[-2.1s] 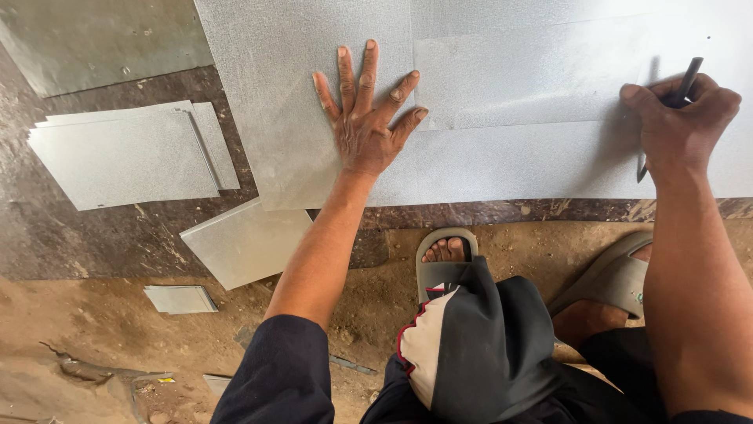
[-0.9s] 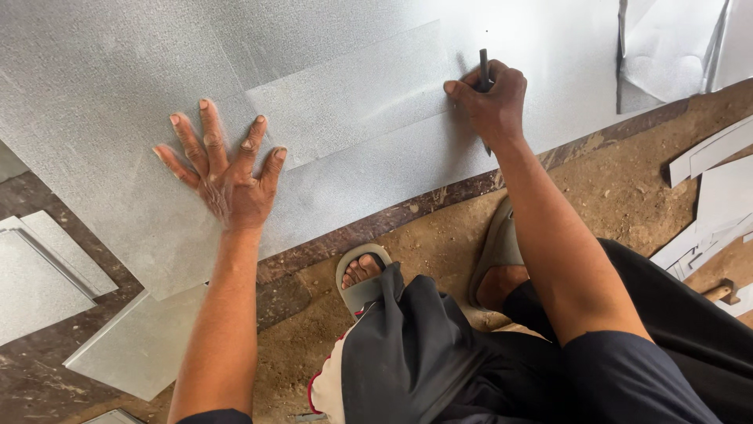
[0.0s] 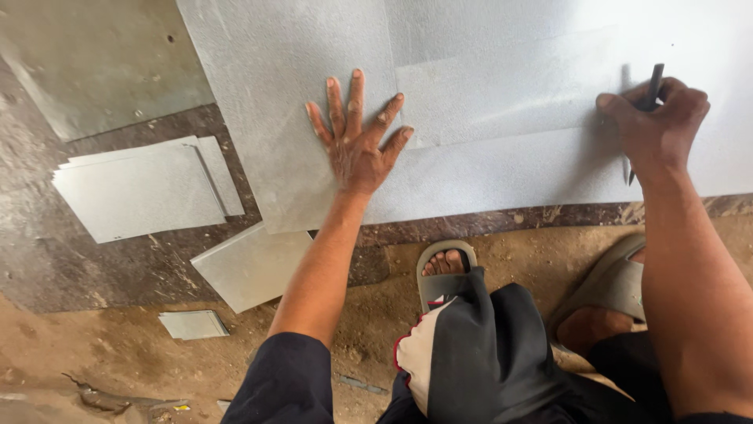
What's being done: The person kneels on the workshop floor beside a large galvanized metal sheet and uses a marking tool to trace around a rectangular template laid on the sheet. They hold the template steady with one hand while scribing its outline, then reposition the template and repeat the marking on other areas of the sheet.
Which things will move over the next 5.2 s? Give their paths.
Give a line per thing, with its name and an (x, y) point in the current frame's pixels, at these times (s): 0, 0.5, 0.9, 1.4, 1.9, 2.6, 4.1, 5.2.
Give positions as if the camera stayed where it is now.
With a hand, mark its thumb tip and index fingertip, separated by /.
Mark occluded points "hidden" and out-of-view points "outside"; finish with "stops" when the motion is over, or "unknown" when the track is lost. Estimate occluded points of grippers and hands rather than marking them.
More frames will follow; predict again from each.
rectangular sheet metal template: (508, 88) (502, 85) (508, 95) (504, 97) (504, 103) (495, 97) outside (503, 1)
dark pointed metal scriber: (646, 115) (631, 109) (661, 107) (459, 35) (613, 33) (651, 79) (655, 33) (660, 40)
left hand: (413, 131)/(401, 102) (429, 112)/(428, 98) (510, 132)/(539, 76) (502, 142)/(523, 94) (503, 139)/(525, 91) (501, 135)/(530, 82) (390, 33)/(377, 3) (396, 33)/outside
right hand: (610, 101)/(623, 105) (592, 91)/(612, 95) (611, 85)/(622, 99) (443, 25)/(441, 59) (573, 43)/(563, 59) (648, 55)/(629, 97) (616, 18)/(626, 21) (615, 23)/(634, 39)

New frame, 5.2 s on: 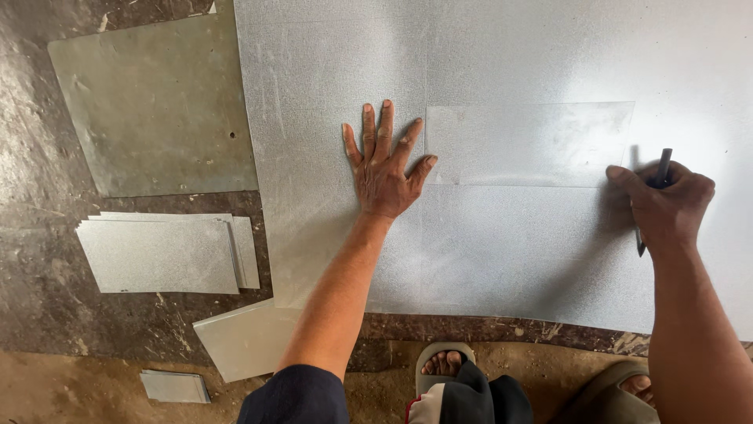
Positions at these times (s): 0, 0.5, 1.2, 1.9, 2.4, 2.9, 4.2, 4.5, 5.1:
dark pointed metal scriber: (654, 196) (665, 199) (658, 200) (658, 200) (654, 198) (636, 181) (468, 90) (642, 92) (676, 143)
left hand: (436, 158)/(422, 123) (440, 164)/(434, 132) (436, 163)/(426, 138) (437, 163)/(426, 138) (436, 163)/(429, 136) (426, 144)/(433, 137) (523, 196)/(518, 148) (527, 186)/(546, 135) (529, 180)/(548, 135)
right hand: (617, 173)/(632, 189) (625, 170)/(633, 192) (614, 171)/(630, 188) (617, 171)/(631, 184) (619, 174)/(630, 186) (603, 161)/(624, 172) (453, 87)/(462, 114) (618, 80)/(614, 90) (678, 117)/(654, 164)

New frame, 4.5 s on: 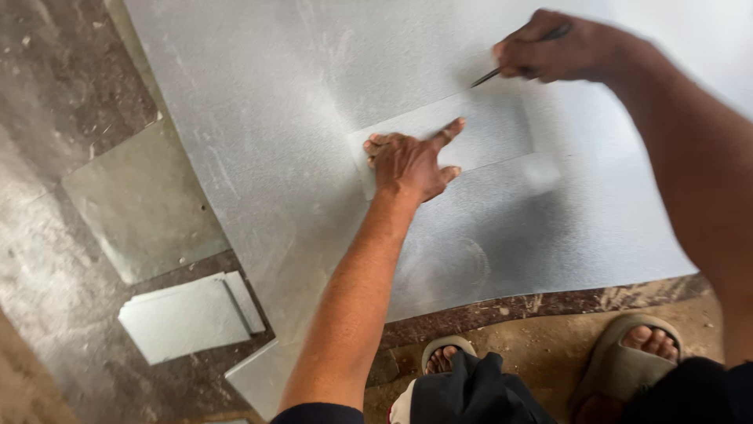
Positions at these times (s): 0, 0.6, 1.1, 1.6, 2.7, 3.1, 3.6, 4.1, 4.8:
rectangular sheet metal template: (445, 138) (440, 135) (440, 136) (426, 151) (435, 91) (425, 95) (425, 93) (429, 95) (433, 95)
dark pointed metal scriber: (521, 57) (560, 94) (573, 208) hidden (667, 325) (536, 73) (530, 87) (535, 86) (583, 71)
left hand: (457, 172)/(458, 121) (457, 166)/(460, 121) (450, 154)/(461, 117) (435, 205)/(415, 169) (421, 193)/(387, 153) (387, 262)/(367, 240) (402, 324)/(418, 317) (450, 414)/(437, 399) (363, 153)/(341, 127)
right hand: (491, 55)/(501, 62) (551, 71)/(549, 118) (546, 177)/(555, 201) outside (635, 336)/(657, 347) (489, 106)/(521, 96) (466, 116)/(502, 105) (470, 118)/(490, 85) (550, 71)/(558, 60)

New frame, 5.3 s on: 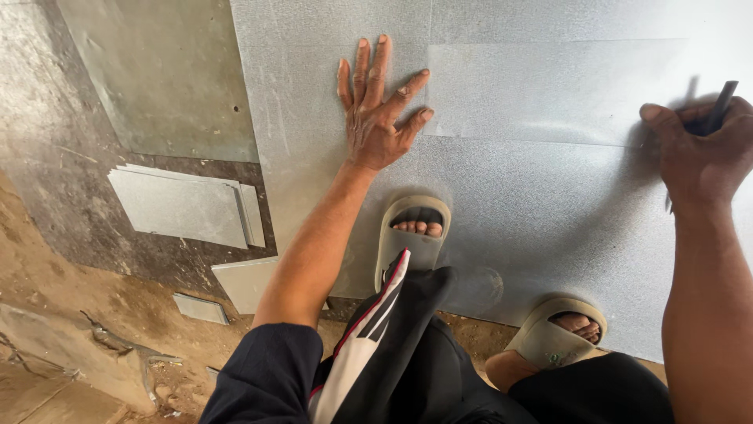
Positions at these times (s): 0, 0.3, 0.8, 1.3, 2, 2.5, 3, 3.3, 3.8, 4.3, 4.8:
dark pointed metal scriber: (704, 139) (705, 135) (694, 147) (692, 150) (699, 154) (699, 152) (700, 142) (687, 132) (706, 118) (513, 29) (546, 57)
left hand: (435, 112)/(429, 78) (435, 111)/(427, 75) (434, 118)/(426, 83) (434, 118)/(428, 83) (437, 121)/(433, 83) (437, 122)/(433, 84) (435, 117)/(435, 81) (467, 106)/(485, 87) (529, 162)/(579, 93) (520, 155)/(535, 114) (518, 155)/(543, 113)
right hand: (655, 118)/(681, 121) (652, 115)/(675, 123) (641, 123)/(668, 135) (643, 130)/(669, 140) (658, 136)/(682, 144) (657, 136)/(677, 147) (647, 122)/(677, 139) (638, 115)/(667, 124) (700, 80)/(661, 124) (492, 9)/(485, 52) (507, 52)/(497, 46)

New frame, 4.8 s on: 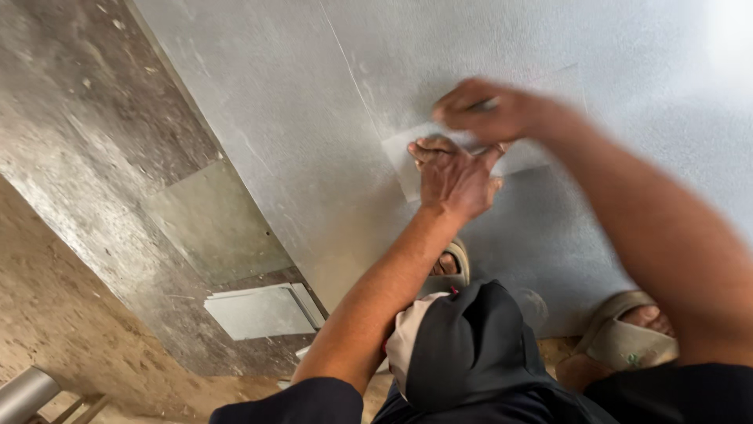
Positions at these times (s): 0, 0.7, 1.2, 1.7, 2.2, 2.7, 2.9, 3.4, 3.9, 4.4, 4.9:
rectangular sheet metal template: (488, 135) (493, 134) (486, 134) (470, 119) (458, 48) (473, 61) (466, 55) stops
dark pointed metal scriber: (473, 110) (630, 106) (641, 187) (663, 195) (630, 177) (637, 45) (646, 55) stops
left hand: (496, 183)/(501, 143) (502, 176)/(517, 119) (497, 169)/(517, 126) (469, 160)/(468, 121) (368, 100)/(348, 64) (387, 111)/(365, 69) (388, 111)/(369, 73) (386, 111)/(369, 73) (390, 108)/(371, 71) (391, 110)/(374, 74) (390, 110)/(367, 70)
right hand: (437, 124)/(433, 115) (625, 83)/(603, 128) (602, 168)/(627, 212) (637, 184)/(627, 187) (584, 170)/(611, 186) (599, 31)/(616, 25) (597, 28)/(614, 33) (607, 39)/(619, 38) (601, 26)/(616, 25) (584, 23)/(613, 31) (599, 39)/(615, 38)

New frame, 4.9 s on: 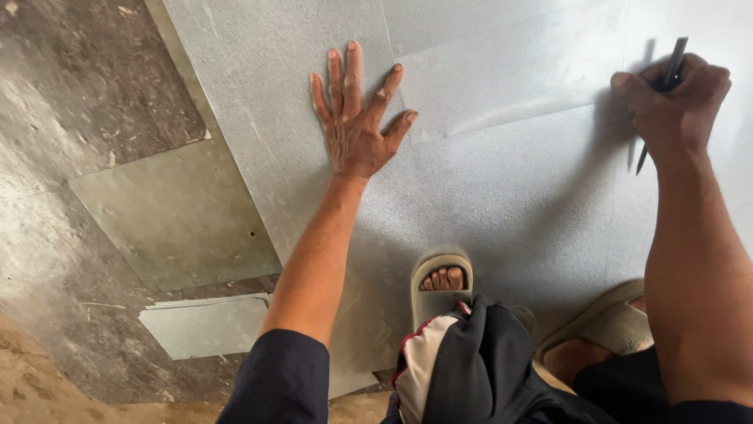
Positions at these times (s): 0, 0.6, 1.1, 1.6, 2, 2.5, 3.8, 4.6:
rectangular sheet metal template: (508, 74) (500, 61) (495, 61) (492, 75) (498, 72) (502, 73) (499, 74) outside
dark pointed metal scriber: (662, 102) (644, 71) (645, 73) (642, 29) (433, 30) outside (661, 119) (570, 193)
left hand: (419, 114)/(401, 68) (408, 105)/(403, 72) (510, 126)/(532, 48) (506, 136)/(525, 58) (502, 139)/(492, 97) (511, 123)/(529, 55) (508, 110)/(528, 57) outside
right hand: (623, 82)/(635, 84) (602, 63)/(621, 71) (603, 67)/(626, 83) (603, 5)/(581, 45) (408, 32)/(424, 65) outside (628, 105)/(637, 150) (519, 184)/(541, 181)

